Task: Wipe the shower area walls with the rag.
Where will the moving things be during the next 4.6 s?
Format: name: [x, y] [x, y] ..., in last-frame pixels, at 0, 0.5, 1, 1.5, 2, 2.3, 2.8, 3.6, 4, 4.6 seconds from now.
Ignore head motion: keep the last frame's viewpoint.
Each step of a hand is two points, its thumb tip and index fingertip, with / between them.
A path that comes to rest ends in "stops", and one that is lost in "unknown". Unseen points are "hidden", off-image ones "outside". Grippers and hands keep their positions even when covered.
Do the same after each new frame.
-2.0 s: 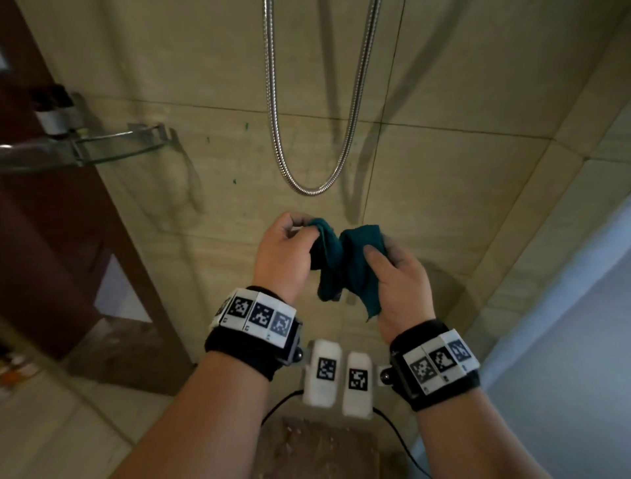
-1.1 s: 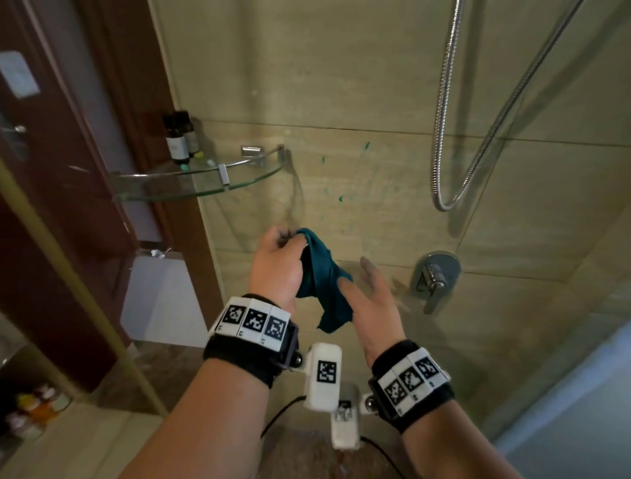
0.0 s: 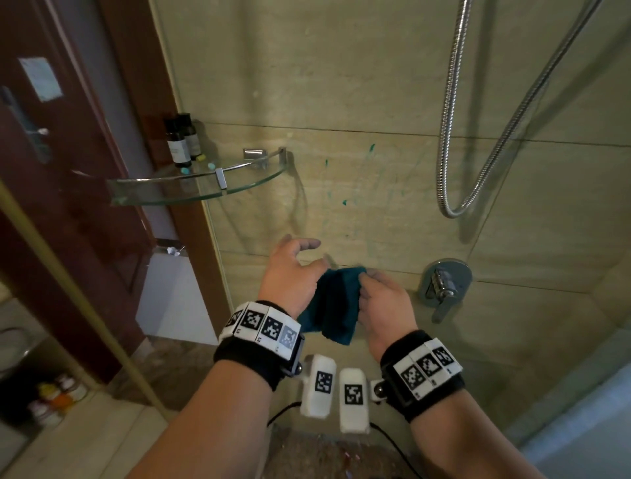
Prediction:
teal cleaning rag: [335, 301] [333, 297] [328, 275] [344, 259] [363, 243] [418, 192] [507, 161] [432, 152] [500, 154] [494, 173]
left hand: [330, 260]/[326, 244] [339, 286]/[334, 274] [329, 241]/[333, 242] [337, 237]/[339, 223] [366, 238]/[353, 211] [379, 190]/[356, 145] [398, 134]/[381, 84] [398, 138]/[375, 93] stops
right hand: [360, 278]/[349, 277] [365, 259]/[363, 239] [349, 244]/[350, 241] [371, 256]/[348, 266] [370, 233]/[363, 221] [427, 184]/[437, 168] [503, 159]/[512, 146] [429, 165]/[430, 152] [486, 152]/[483, 159] [475, 171]/[478, 168]

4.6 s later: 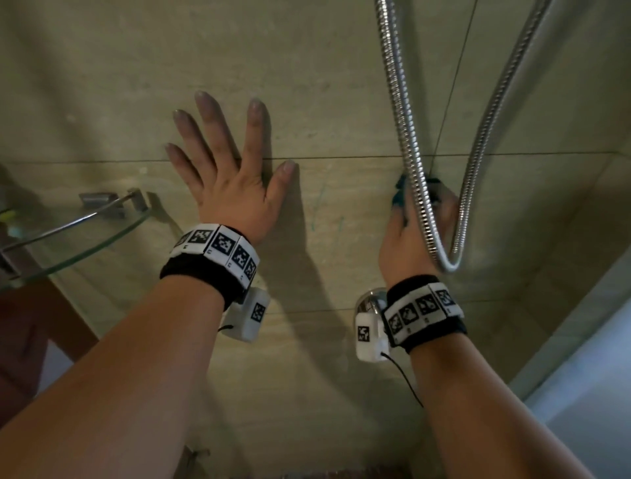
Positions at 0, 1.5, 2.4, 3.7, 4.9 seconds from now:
teal cleaning rag: [411, 193] [398, 219] [327, 280] [292, 212] [267, 220]
left hand: [291, 161]/[249, 106] [293, 178]/[250, 131] [276, 194]/[253, 148] [238, 224]/[229, 155] [196, 233]/[186, 154]
right hand: [390, 194]/[394, 187] [394, 241]/[387, 235] [319, 301]/[316, 291] [278, 237]/[280, 226] [274, 233]/[250, 212]

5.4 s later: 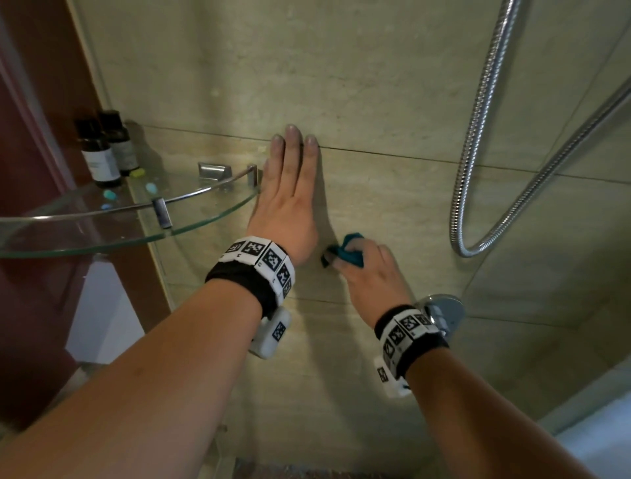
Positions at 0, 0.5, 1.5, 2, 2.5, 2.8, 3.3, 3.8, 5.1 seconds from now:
teal cleaning rag: [346, 253] [347, 169] [477, 167] [527, 183] [416, 221] [406, 220] [370, 195] [368, 230] [343, 295]
left hand: [288, 217]/[304, 140] [291, 215]/[304, 140] [299, 214]/[301, 138] [302, 216]/[304, 139] [282, 260]/[280, 198] [252, 281]/[217, 226] [246, 225]/[203, 218] [249, 219]/[201, 220] [283, 224]/[213, 227]
right hand: [349, 273]/[331, 256] [350, 196]/[336, 156] [471, 165]/[489, 150] [493, 204]/[484, 200] [410, 234]/[421, 202] [396, 227]/[402, 205] [354, 216]/[347, 197] [365, 244]/[372, 221] [337, 304]/[338, 302]

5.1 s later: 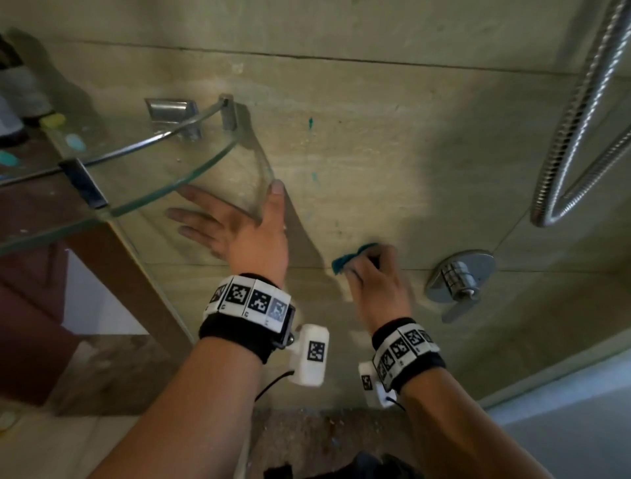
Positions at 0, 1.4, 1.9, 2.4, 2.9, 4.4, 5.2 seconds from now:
teal cleaning rag: [356, 259] [395, 251] [493, 236] [492, 235] [382, 183] [309, 260] [333, 119]
left hand: [278, 181]/[187, 191] [283, 184]/[195, 192] [285, 186]/[197, 193] [287, 187]/[202, 197] [291, 196]/[201, 195] [276, 239]/[273, 242] [186, 212]/[158, 214]
right hand: [349, 270]/[350, 267] [384, 265]/[393, 242] [463, 251]/[498, 229] [468, 245]/[501, 221] [361, 204]/[362, 183] [328, 265]/[323, 246] [328, 143]/[311, 108]

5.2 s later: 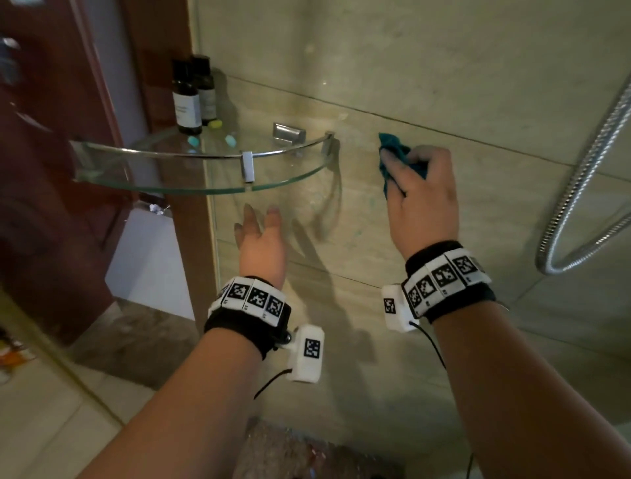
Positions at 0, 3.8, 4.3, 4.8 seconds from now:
teal cleaning rag: [399, 163] hidden [317, 245] [298, 249]

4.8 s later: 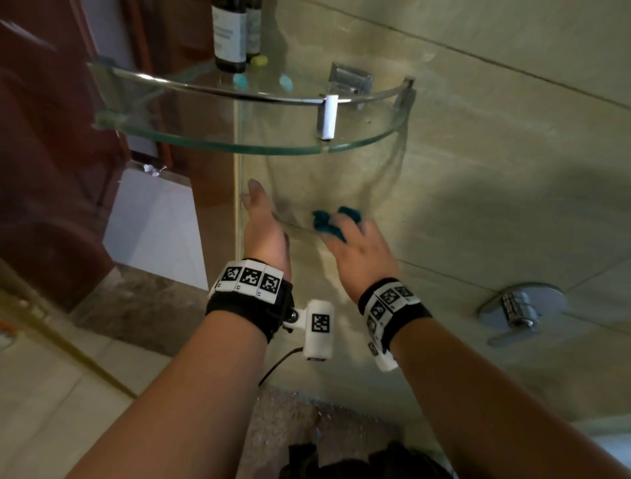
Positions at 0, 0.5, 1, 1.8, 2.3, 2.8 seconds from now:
teal cleaning rag: [335, 222] [329, 172] [323, 132] [432, 158] [349, 158] [328, 136]
left hand: [249, 177]/[251, 200] [246, 172]/[259, 196] [246, 178]/[252, 196] [247, 169]/[248, 205] [237, 180]/[249, 210] [241, 207]/[235, 229]
right hand: [342, 248]/[326, 233] [332, 206]/[312, 189] [320, 172]/[304, 150] [416, 189]/[422, 142] [344, 193]/[332, 153] [334, 162]/[309, 128]

